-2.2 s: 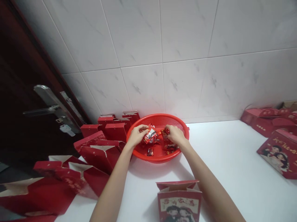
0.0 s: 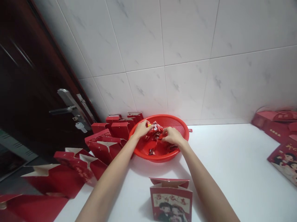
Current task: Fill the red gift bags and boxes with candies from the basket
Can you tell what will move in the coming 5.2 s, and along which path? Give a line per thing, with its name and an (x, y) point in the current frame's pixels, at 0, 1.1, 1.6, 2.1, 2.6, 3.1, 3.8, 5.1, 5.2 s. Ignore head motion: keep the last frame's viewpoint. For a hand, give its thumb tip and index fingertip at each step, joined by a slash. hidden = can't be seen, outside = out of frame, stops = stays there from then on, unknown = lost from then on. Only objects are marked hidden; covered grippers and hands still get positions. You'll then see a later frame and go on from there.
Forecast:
left hand: (153, 126)/(150, 127) (152, 133)/(153, 134) (162, 127)/(160, 131) (150, 135)/(151, 135) (150, 140)/(151, 139) unknown
right hand: (164, 144)/(162, 138) (168, 123)/(163, 126) (166, 119)/(163, 126) (167, 122)/(166, 123) (170, 121)/(168, 122) (168, 121)/(168, 122) (169, 121)/(169, 122) (163, 127)/(166, 126) (163, 128)/(165, 126)

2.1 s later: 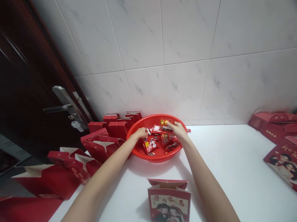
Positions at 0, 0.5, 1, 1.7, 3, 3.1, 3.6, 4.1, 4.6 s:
right hand: (166, 122)/(165, 123) (169, 121)/(167, 122) (167, 121)/(167, 122) (168, 121)/(167, 122) (161, 127)/(165, 126) (162, 128)/(164, 126) (161, 128)/(165, 126) (164, 127)/(167, 122) (164, 126)/(168, 123)

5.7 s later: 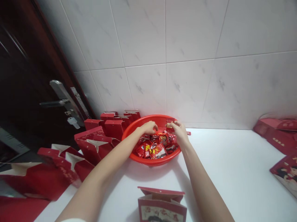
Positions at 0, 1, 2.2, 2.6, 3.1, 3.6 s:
handful of wrapped candies: (170, 125) (171, 124) (174, 124) stops
left hand: (152, 134)/(156, 132) (156, 130)/(159, 129) (168, 150)/(170, 138) (152, 136)/(155, 135) (163, 145)/(166, 140) (155, 142)/(159, 138)
right hand: (168, 124)/(170, 124) (168, 123)/(169, 124) (174, 121)/(176, 122) stops

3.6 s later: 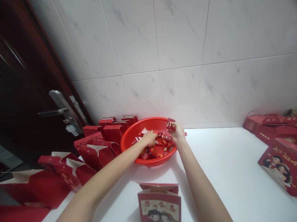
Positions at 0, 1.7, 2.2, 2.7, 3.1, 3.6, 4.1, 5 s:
handful of wrapped candies: (171, 125) (171, 125) (171, 125) (170, 125) (170, 124) (170, 124) (168, 125) (165, 125)
left hand: (153, 145)/(156, 141) (151, 155)/(153, 148) (149, 130)/(148, 128) (154, 140)/(157, 140) (154, 143)/(160, 139) (153, 130)/(157, 132) (154, 126)/(157, 124) (156, 122)/(155, 121)

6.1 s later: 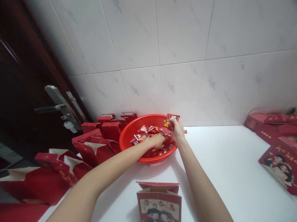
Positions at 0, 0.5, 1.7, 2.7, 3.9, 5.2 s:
left hand: (163, 146)/(169, 143) (158, 117)/(157, 114) (146, 149)/(148, 137) (140, 143)/(144, 136) (144, 145)/(145, 143) (149, 143)/(150, 141)
right hand: (170, 119)/(169, 119) (167, 119)/(168, 120) (165, 119)/(168, 120) (165, 119)/(168, 119) (161, 122)/(165, 121) (159, 123)/(163, 122)

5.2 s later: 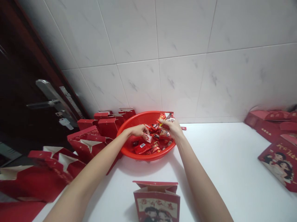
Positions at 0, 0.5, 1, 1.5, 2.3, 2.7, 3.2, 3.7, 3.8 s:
handful of wrapped candies: (166, 120) (168, 117) (168, 145) (167, 144) (164, 145) (169, 146) (165, 146) (174, 146) (182, 146)
left hand: (148, 141)/(148, 138) (150, 126)/(151, 122) (153, 142)/(153, 131) (154, 146)/(157, 145) (145, 140)/(149, 143) (138, 141)/(144, 136) (147, 152)/(147, 136) (141, 161)/(143, 151) (138, 180)/(139, 179)
right hand: (158, 120)/(162, 119) (162, 116)/(165, 116) (161, 144)/(160, 139) (158, 149)/(156, 139) (154, 152)/(157, 143) (160, 150)/(161, 141) (156, 152)/(157, 143) (166, 153)/(165, 140) (173, 151)/(172, 141)

